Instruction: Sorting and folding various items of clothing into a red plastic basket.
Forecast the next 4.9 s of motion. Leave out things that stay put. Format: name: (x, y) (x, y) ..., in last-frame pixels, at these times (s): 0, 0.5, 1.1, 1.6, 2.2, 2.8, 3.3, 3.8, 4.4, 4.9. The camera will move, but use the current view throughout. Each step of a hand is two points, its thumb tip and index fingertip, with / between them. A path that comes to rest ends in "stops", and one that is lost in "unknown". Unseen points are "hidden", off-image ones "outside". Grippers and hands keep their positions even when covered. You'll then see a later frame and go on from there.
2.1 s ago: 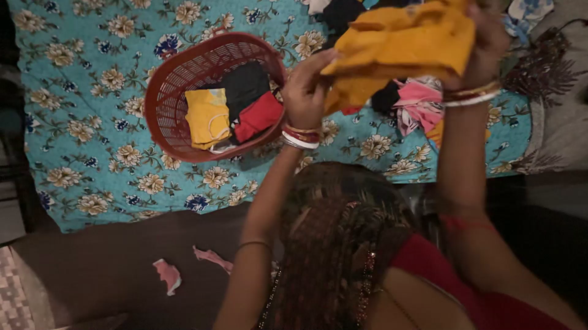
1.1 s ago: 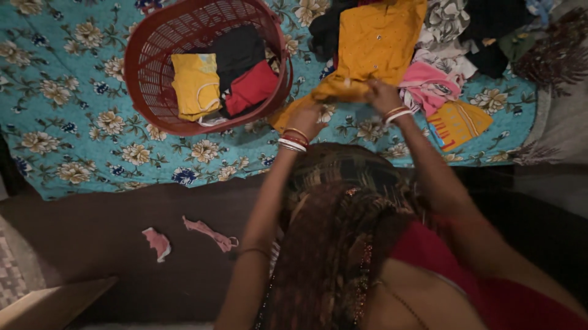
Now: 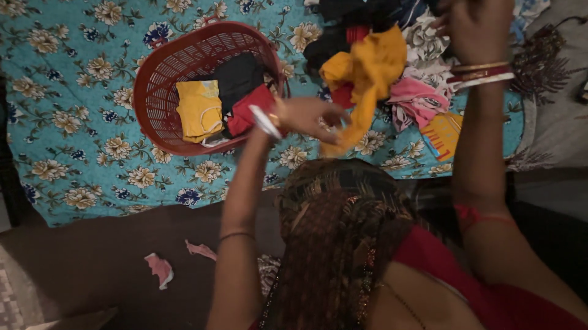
mustard orange shirt: (367, 73) (374, 69) (382, 93) (396, 70) (359, 72) (338, 59) (345, 59) (369, 68) (393, 62) (361, 65)
left hand: (340, 145)/(348, 124) (337, 142)/(332, 139) (341, 93)/(332, 50) (346, 85)/(341, 66) (311, 90)/(328, 60) (331, 79)/(328, 34) (315, 72)/(327, 34) (336, 101)/(325, 68) (342, 101)/(337, 101) (276, 38)/(277, 12)
right hand: (460, 2)/(447, 2) (348, 120)/(365, 118) (416, 76)/(408, 72) (453, 49)/(460, 37) (413, 37)/(420, 52) (347, 81)/(347, 61) (348, 78)/(392, 18) (364, 45)/(366, 23) (397, 44)/(393, 22) (388, 72)/(378, 54)

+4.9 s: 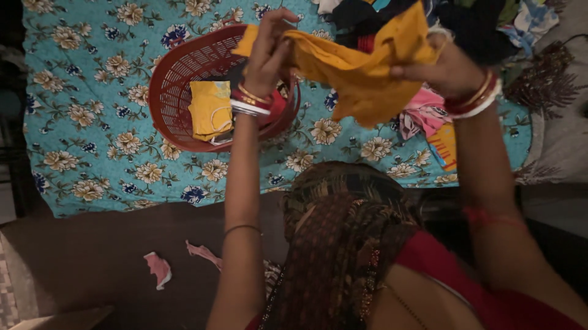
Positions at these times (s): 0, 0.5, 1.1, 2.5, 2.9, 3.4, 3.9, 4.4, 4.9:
mustard orange shirt: (367, 69) (363, 101) (360, 72) (331, 108) (297, 100) (267, 100) (271, 94) (284, 103) (283, 100)
left hand: (287, 40)/(290, 15) (337, 101)/(358, 96) (340, 131)/(342, 96) (321, 126)/(320, 110) (294, 121)/(286, 93) (249, 109)/(242, 88) (290, 108)/(288, 104) (290, 118)/(287, 115) (286, 116)/(284, 113)
right hand: (393, 77)/(384, 59) (379, 80)/(371, 81) (383, 48)/(365, 28) (372, 78)/(334, 86) (326, 98)/(312, 92) (286, 100)/(272, 90) (291, 86)/(292, 83) (297, 105)/(296, 101) (289, 94)/(301, 95)

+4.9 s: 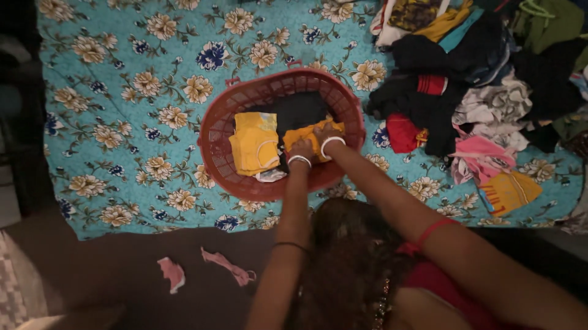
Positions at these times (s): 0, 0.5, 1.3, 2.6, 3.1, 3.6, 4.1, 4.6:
mustard orange shirt: (313, 139) (303, 161) stops
black garment: (424, 105) (424, 105) (400, 108) (382, 130) (377, 146) (357, 134) (332, 146) (298, 122)
left hand: (308, 145)/(306, 142) (318, 154)/(315, 149) (364, 148)/(365, 132) (370, 120)/(356, 95) (359, 141)/(344, 93) (337, 125)/(328, 113) (321, 157)/(317, 124) (278, 112)/(260, 104)
right hand: (315, 127)/(326, 127) (322, 155)/(320, 145) (410, 98)/(409, 92) (364, 159)/(374, 147) (377, 119)/(375, 107) (374, 128)/(377, 99) (357, 137)/(342, 123) (311, 94)/(318, 80)

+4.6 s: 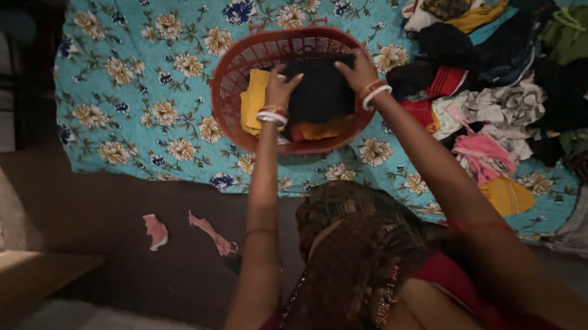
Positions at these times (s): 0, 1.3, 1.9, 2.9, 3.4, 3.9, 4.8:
black garment: (320, 90) (334, 95) stops
grey and white camouflage shorts: (518, 104) (518, 104) (518, 104) (547, 70) (496, 101) (430, 72) (447, 94)
red plastic basket: (294, 90) (261, 63) (313, 90) (313, 97) stops
left hand: (301, 78)/(283, 67) (303, 115)/(297, 117) (350, 138)/(347, 132) (420, 120)/(424, 113) (439, 97)/(432, 62) (360, 57)/(367, 62) (408, 122)/(392, 86)
right hand: (337, 64)/(347, 51) (304, 119)/(307, 119) (344, 143)/(339, 131) (553, 70)/(545, 68) (465, 101)/(463, 74) (482, 60)/(483, 59) (477, 64)/(502, 20)

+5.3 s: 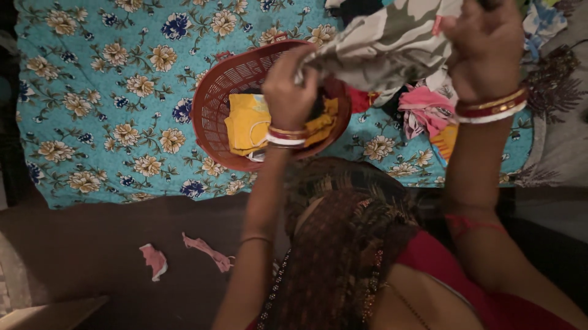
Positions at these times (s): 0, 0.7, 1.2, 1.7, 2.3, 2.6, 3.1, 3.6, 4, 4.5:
grey and white camouflage shorts: (386, 48) (332, 95) (331, 86) (333, 79) (325, 64) (341, 55) (331, 40) (324, 78) (332, 88) (329, 60)
left hand: (309, 64)/(311, 46) (298, 139)/(302, 133) (315, 118)/(308, 125) (317, 123)/(318, 118) (273, 78)/(274, 71) (264, 57)/(263, 63) (326, 50)/(318, 32) (300, 67)/(318, 44) (268, 71)/(294, 61) (300, 78)/(310, 68)
right hand: (447, 25)/outside (389, 122)/(383, 123) (356, 55)/(346, 47) (322, 42)/(317, 26) (402, 26)/(402, 2) (387, 17)/(396, 10) (331, 67)/(335, 39) (360, 72)/(358, 44) (355, 82)/(338, 60) (383, 17)/(359, 28)

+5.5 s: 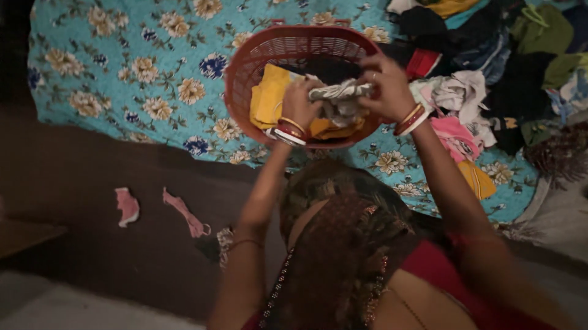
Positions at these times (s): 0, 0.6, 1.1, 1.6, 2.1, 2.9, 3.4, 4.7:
grey and white camouflage shorts: (340, 99) (264, 85) (262, 73) (254, 51) (261, 60) stops
red plastic basket: (308, 87) (308, 87) (308, 87) (288, 59) (282, 55) (317, 47) stops
pale pinkish-white garment: (462, 94) (462, 94) (462, 94) (462, 94) (462, 94) (428, 70) (424, 87) (389, 105)
left hand: (321, 102)/(321, 87) (256, 75)/(250, 67) (276, 107)/(268, 79) (264, 68)/(251, 59) (314, 126)/(317, 121) (384, 101)/(388, 85) (402, 90)/(408, 63) (386, 109)/(392, 92)
right hand: (361, 98)/(361, 82) (289, 77)/(301, 54) (275, 109)/(273, 84) (316, 113)/(328, 118) (318, 97)/(322, 90) (432, 74)/(436, 71) (426, 79)/(430, 57) (431, 93)/(427, 93)

